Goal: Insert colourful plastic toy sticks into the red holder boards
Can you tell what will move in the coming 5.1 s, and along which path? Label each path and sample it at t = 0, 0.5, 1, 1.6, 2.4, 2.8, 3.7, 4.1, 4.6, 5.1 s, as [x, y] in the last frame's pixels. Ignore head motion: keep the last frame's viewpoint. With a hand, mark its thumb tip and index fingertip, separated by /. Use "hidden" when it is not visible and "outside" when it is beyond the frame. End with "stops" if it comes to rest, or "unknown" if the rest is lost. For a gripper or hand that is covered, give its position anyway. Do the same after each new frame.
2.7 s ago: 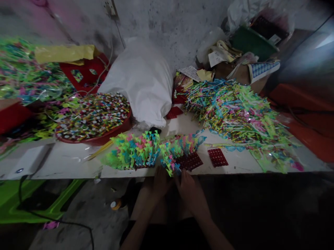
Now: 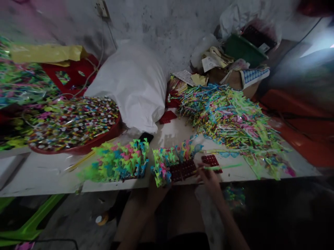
green toy stick: [222, 167] [187, 163] [180, 172] [188, 170] [177, 168] [175, 163] hidden hidden hidden hidden
right hand: [200, 168]/[199, 165] [180, 173]/[180, 172] [179, 173]/[176, 168] [178, 173]/[176, 172] [176, 173]/[173, 171] [176, 171]/[174, 171] [174, 172]/[171, 169] [173, 170]/[172, 170] [197, 165]/[194, 165] [200, 147]/[197, 145]

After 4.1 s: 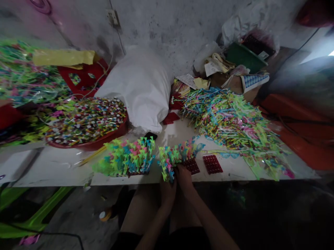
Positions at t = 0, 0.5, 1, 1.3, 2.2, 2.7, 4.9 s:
yellow-green toy stick: hidden hidden hidden [222, 158] [192, 173] [188, 174] hidden
right hand: [176, 168]/[174, 168] [198, 164]/[196, 164] [202, 147]/[198, 145] [221, 158]/[223, 159] [178, 173]/[177, 172] [178, 172]/[177, 171] [210, 152]/[208, 153]

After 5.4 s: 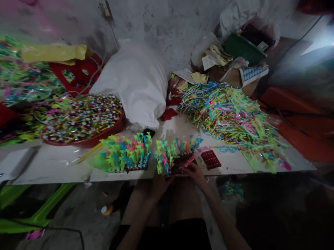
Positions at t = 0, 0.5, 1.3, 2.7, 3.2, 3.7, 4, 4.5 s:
pink toy stick: [193, 158] [180, 166] [170, 162] hidden hidden hidden hidden hidden
yellow stick with white tip: hidden hidden hidden hidden hidden [92, 203] [155, 194] [167, 201]
green toy stick in clear wrapper: hidden hidden hidden hidden hidden [186, 196] [186, 176] [188, 177]
left hand: [174, 176]/[168, 165] [174, 176]/[169, 166] [171, 176]/[168, 164] [60, 164]/[65, 160] [82, 138]/[81, 138] [92, 203]/[104, 196] [154, 202]/[162, 196] [166, 207]/[173, 207]
right hand: [184, 169]/[184, 168] [178, 172]/[174, 170] [176, 172]/[172, 169] unknown

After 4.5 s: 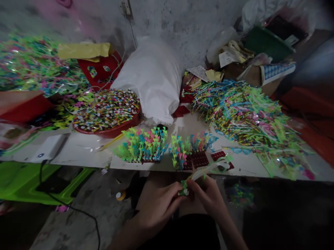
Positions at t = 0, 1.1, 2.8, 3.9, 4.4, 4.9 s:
red holder board filled with toy sticks: [183, 165] [183, 165] [180, 171] hidden [179, 165] [177, 166]
green toy stick in clear wrapper: [206, 171] [205, 173] [189, 169] hidden hidden hidden
blue toy stick: hidden hidden hidden hidden [226, 138] [202, 169]
left hand: [185, 196]/[190, 197] [186, 194]/[188, 197] [186, 187]/[190, 176] unknown
right hand: [188, 179]/[190, 189] [187, 184]/[191, 195] [190, 176]/[183, 169] [213, 133]/[208, 132] [233, 147]/[234, 145] [198, 165]/[195, 159]

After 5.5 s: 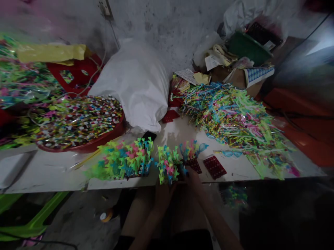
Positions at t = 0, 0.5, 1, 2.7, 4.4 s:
blue and yellow toy stick: [229, 153] [229, 153] [229, 153] [227, 159] [188, 165]
right hand: [183, 173]/[180, 169] [181, 171]/[180, 168] [181, 172]/[179, 170] [219, 160]/[223, 160] [188, 168]/[183, 170]

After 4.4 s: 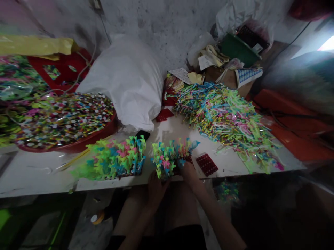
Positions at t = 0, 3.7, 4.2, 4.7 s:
small bunch of toy sticks: hidden [216, 150] [213, 150] [205, 159]
right hand: [181, 166]/[176, 167] [224, 139]/[220, 137] [218, 142]/[216, 143] [209, 148]/[206, 146]

